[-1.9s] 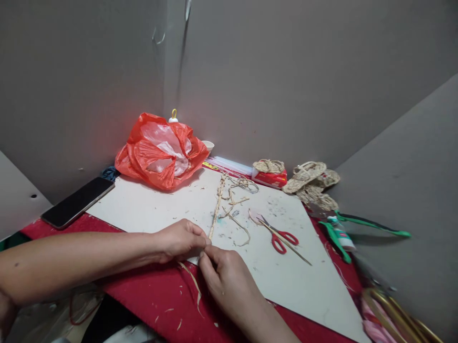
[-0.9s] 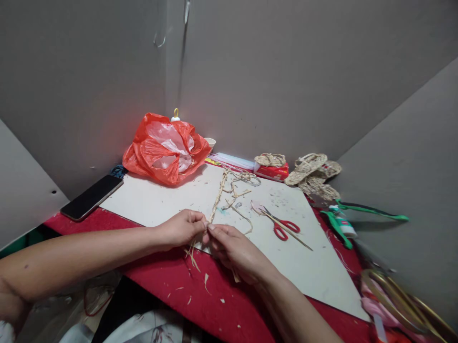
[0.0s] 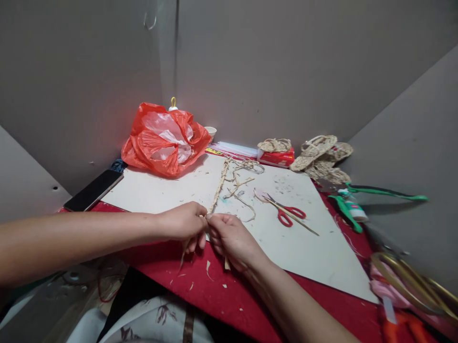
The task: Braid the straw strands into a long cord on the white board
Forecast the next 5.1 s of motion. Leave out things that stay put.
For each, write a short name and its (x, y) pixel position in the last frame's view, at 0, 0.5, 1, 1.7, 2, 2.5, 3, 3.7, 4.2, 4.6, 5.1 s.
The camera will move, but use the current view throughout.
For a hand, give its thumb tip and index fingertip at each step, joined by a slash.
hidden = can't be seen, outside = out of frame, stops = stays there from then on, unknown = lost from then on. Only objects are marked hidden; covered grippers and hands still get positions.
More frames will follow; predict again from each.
left hand: (207, 227)/(211, 233) (212, 241)/(216, 235) (216, 220)/(211, 228) (216, 218)/(211, 228) (220, 220)/(207, 228) (217, 218)/(208, 229) (216, 215)/(209, 224) (212, 217)/(205, 227) (198, 226)/(201, 234) (204, 235)/(210, 234) (195, 241)/(198, 242)
right hand: (205, 215)/(218, 232) (206, 220)/(216, 234) (209, 217)/(213, 229) (215, 222)/(219, 237) (221, 225)/(228, 240) (208, 239)/(214, 255) (237, 197)/(231, 211) (204, 211)/(214, 228) (202, 217)/(209, 233) (200, 219)/(215, 234) (203, 221)/(204, 229)

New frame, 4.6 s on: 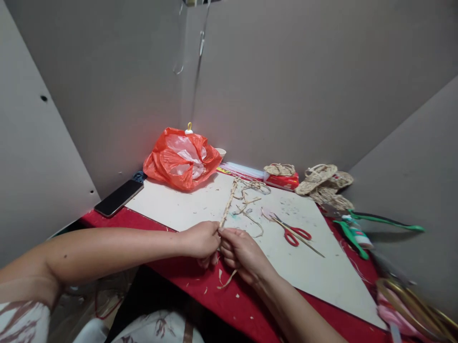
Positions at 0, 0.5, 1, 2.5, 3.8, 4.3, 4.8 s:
left hand: (219, 243)/(225, 242) (213, 245)/(214, 248) (217, 231)/(220, 238) (225, 236)/(218, 236) (226, 227)/(219, 232) (226, 228)/(220, 234) (223, 233)/(220, 236)
right hand: (218, 227)/(230, 242) (220, 229)/(221, 236) (221, 230)/(227, 241) unknown

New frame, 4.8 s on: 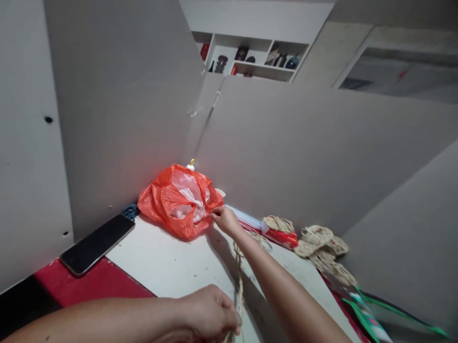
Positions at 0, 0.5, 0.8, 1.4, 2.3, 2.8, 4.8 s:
braided straw cord: (240, 289) (233, 282) (230, 278) (236, 284) (239, 284) (238, 282) (243, 283)
flat straw strand: hidden hidden hidden (257, 305) outside (265, 342) hidden
right hand: (210, 214)/(210, 215) (202, 211)/(203, 210) (213, 213)/(219, 219) (280, 308)/(282, 314) (262, 286)/(262, 295) outside unknown

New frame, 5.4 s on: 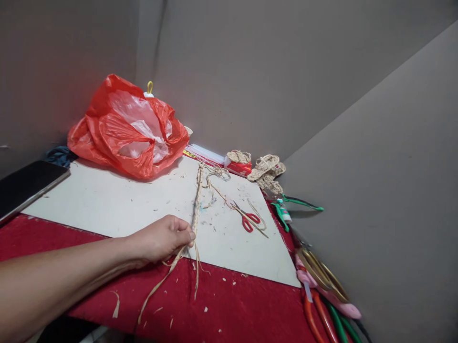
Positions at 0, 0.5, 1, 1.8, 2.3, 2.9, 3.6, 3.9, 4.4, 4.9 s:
braided straw cord: (195, 210) (192, 207) (192, 209) (193, 207) (193, 209) (194, 208) (200, 214) (203, 216) (201, 211) (199, 209)
flat straw strand: hidden (217, 296) (210, 295) (209, 294) (217, 297) (206, 300) (203, 319) (204, 318) (210, 308) (212, 299)
left hand: (198, 236)/(189, 247) (199, 234)/(191, 246) (198, 235)/(187, 246) (198, 235)/(189, 248) (194, 236)/(190, 252) (188, 237)/(180, 250) (185, 258)/(186, 262) (191, 278)/(194, 263) (189, 224)/(184, 227) (191, 238)/(189, 243)

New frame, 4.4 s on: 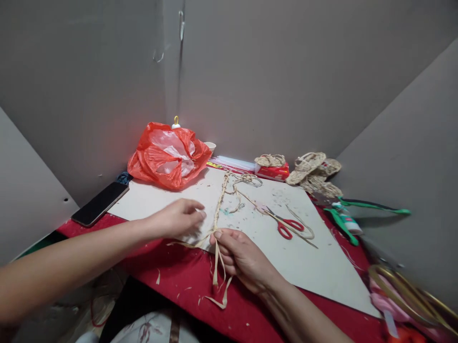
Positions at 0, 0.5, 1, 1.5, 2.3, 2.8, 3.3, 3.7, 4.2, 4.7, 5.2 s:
flat straw strand: (228, 284) (230, 279) (224, 285) (222, 284) (239, 283) (239, 273) (242, 284) (237, 288) (212, 270) (193, 256) (186, 262)
left hand: (207, 216)/(205, 220) (212, 230)/(211, 235) (208, 235)/(207, 242) (209, 254)/(216, 245) (219, 236)/(219, 248) (222, 234)/(212, 242) (222, 235)/(216, 253) (214, 237)/(211, 250) (213, 233)/(200, 238) (215, 231)/(206, 237) (216, 226)/(208, 237)
right hand: (214, 231)/(215, 245) (213, 231)/(212, 242) (212, 230)/(225, 247) (213, 230)/(221, 244) (217, 234)/(219, 249) (219, 239)/(223, 252) (217, 236)/(217, 242) (215, 233)/(221, 244) (214, 242)/(211, 249) (187, 263)/(194, 253) (209, 221)/(210, 240)

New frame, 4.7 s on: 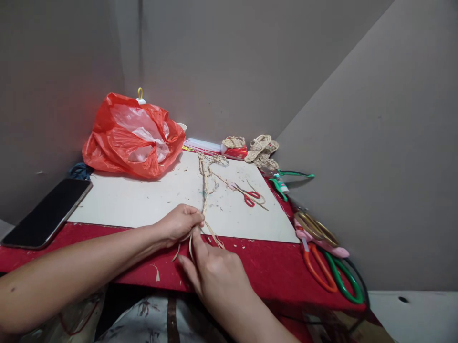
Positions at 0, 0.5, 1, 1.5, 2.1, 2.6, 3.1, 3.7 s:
flat straw strand: (192, 248) (188, 256) (164, 257) (170, 254) (163, 242) (170, 264) (163, 259) (175, 261)
left hand: (209, 218)/(201, 226) (211, 214)/(204, 225) (203, 221)/(200, 232) (203, 233)/(205, 241) (209, 240)/(205, 224) (206, 229)/(207, 231) (204, 228)/(207, 239) (206, 225)/(200, 235)
right hand: (188, 256)/(190, 243) (202, 210)/(204, 228) (204, 217)/(212, 231) (202, 226)/(208, 235) (204, 231)/(211, 240) (205, 228)/(207, 236) (203, 227)/(207, 238) (207, 228)/(209, 241)

